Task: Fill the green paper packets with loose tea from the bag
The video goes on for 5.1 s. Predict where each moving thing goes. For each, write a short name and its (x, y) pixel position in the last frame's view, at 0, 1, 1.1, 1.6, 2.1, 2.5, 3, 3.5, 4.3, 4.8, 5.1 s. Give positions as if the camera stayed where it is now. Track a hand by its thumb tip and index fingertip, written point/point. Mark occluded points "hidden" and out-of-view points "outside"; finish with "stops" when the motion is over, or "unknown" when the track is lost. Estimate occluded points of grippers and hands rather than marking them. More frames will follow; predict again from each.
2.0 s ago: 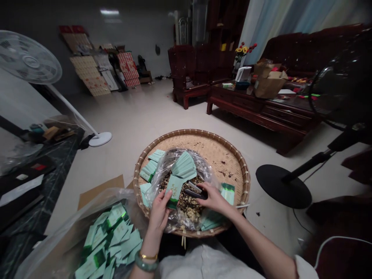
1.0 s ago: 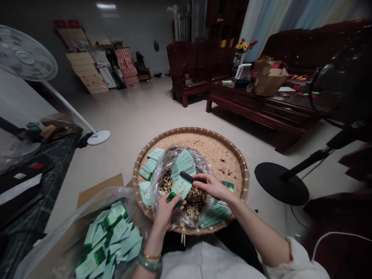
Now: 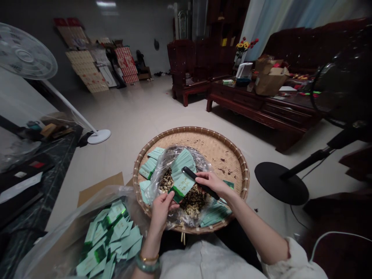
green paper tea packet: (182, 187) (175, 180) (177, 181) (189, 192) (146, 221) (95, 256) stops
black handheld heat sealer: (200, 182) (199, 191) (199, 192) stops
left hand: (176, 192)/(176, 197) (168, 189)/(169, 195) (171, 190)/(170, 197) (179, 195)/(178, 201) (160, 194)/(159, 186) (174, 187)/(169, 181) (176, 185)/(170, 177) stops
right hand: (194, 180)/(191, 180) (197, 197)/(195, 185) (196, 191)/(194, 183) (194, 172)/(196, 181) (191, 173)/(191, 169) (190, 173)/(190, 171) (188, 174)/(186, 171) (190, 175)/(186, 169) (190, 177)/(188, 168) (189, 177)/(188, 170) (185, 173)/(187, 171)

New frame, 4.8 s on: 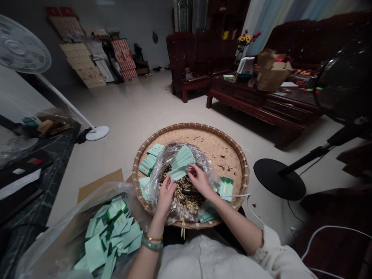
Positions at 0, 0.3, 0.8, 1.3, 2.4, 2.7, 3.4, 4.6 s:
green paper tea packet: (178, 174) (178, 174) (176, 176) (180, 177) (178, 185) (170, 185) (170, 185) (177, 184)
left hand: (176, 182)/(170, 174) (175, 182)/(170, 174) (172, 180)/(174, 184) (175, 182)/(172, 190) (177, 191)/(177, 179) (174, 188)/(167, 178) (174, 189)/(168, 179) (177, 191)/(175, 178)
right hand: (189, 174)/(187, 166) (185, 170)/(186, 168) (188, 177)/(190, 173) (189, 178)/(189, 177) (194, 180)/(188, 184) (195, 205)/(190, 207) (192, 210)/(184, 203) (181, 182)/(179, 176)

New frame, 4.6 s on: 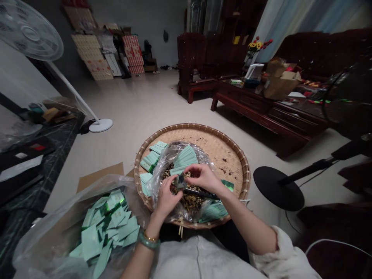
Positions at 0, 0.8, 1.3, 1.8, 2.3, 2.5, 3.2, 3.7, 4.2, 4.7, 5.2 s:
green paper tea packet: (180, 182) (180, 183) (178, 184) (168, 181) (164, 182) (164, 182) (164, 183) (164, 183) (168, 180) (174, 182) (175, 182)
left hand: (178, 189)/(178, 176) (180, 189)/(180, 176) (179, 188)/(179, 176) (173, 185)/(168, 173) (168, 182)/(164, 171) (168, 181)/(164, 171) (168, 182)/(164, 171) (169, 182)/(166, 172) (171, 183)/(168, 171) (175, 185)/(175, 172) (177, 186)/(176, 172)
right hand: (185, 180)/(183, 174) (187, 182)/(178, 174) (186, 173)/(178, 166) (185, 184)/(180, 185) (179, 193)/(175, 188) (177, 193)/(174, 189) (181, 185)/(178, 183) (179, 183)/(176, 183) (183, 180)/(180, 178) (184, 178)/(179, 176) (184, 179)/(177, 178)

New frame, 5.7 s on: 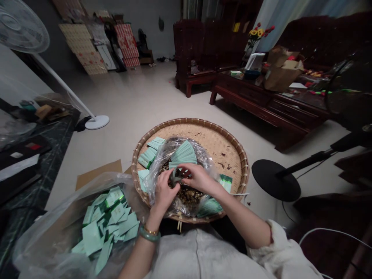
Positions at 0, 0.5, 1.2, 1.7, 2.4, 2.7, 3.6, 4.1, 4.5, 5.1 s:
green paper tea packet: (175, 178) (176, 178) (176, 179) (186, 181) (181, 191) (182, 183) (179, 199) (178, 192) (178, 192) (178, 188)
left hand: (176, 182)/(175, 168) (176, 183)/(176, 170) (177, 182)/(176, 170) (185, 185)/(184, 176) (180, 181)/(180, 180) (188, 189)/(186, 186) (183, 198)/(187, 196) (183, 196)/(185, 198) (185, 196)/(185, 197) (187, 196)/(185, 192)
right hand: (183, 180)/(176, 169) (180, 172)/(172, 167) (180, 177)/(176, 172) (180, 172)/(183, 174) (182, 178)/(189, 180) (187, 171)/(189, 180) (189, 206)/(191, 205) (191, 190)/(191, 193) (188, 189)/(189, 190) (187, 174)/(181, 169)

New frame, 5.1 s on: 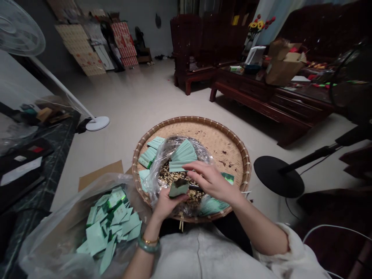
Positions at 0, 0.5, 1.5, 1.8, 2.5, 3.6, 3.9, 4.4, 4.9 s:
black handheld heat sealer: (197, 188) (198, 185) (198, 183) (205, 178) (196, 181) (200, 172) (204, 169) (198, 173) (199, 186)
green paper tea packet: (179, 188) (185, 194) (183, 196) (182, 196) (185, 196) (184, 184) (184, 178) (186, 184) (176, 179)
left hand: (188, 196)/(186, 192) (194, 209)/(190, 204) (193, 193)/(189, 190) (192, 194)/(188, 190) (186, 184)/(187, 179) (188, 173)/(188, 178) (186, 170)/(186, 176) (185, 175)/(184, 183) (175, 172)/(176, 174)
right hand: (186, 175)/(181, 169) (178, 177)/(187, 182) (201, 190)/(198, 177) (207, 186)/(203, 177) (198, 187)/(194, 183) (197, 174)/(194, 173) (204, 171)/(200, 169) (197, 177)/(195, 173) (201, 189)/(199, 180)

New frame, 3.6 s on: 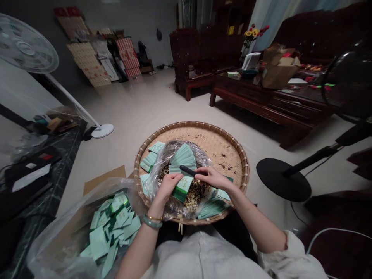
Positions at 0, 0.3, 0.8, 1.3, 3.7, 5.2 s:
black handheld heat sealer: (195, 174) (200, 171) (195, 175) (197, 188) (198, 191) (198, 191)
green paper tea packet: (183, 187) (182, 181) (184, 186) (175, 182) (106, 238) (106, 238)
green paper tea packet: (178, 171) (178, 171) (178, 171) (178, 171) (178, 171) (185, 178)
left hand: (185, 175)/(186, 181) (183, 173)/(184, 179) (183, 177)/(182, 185) (172, 175)/(174, 177) outside/(188, 276) (177, 175)/(179, 172)
right hand: (193, 176)/(192, 175) (200, 173)/(197, 171) (194, 179)/(193, 175) (199, 191)/(197, 183) (195, 170)/(193, 169) (192, 174)/(187, 176)

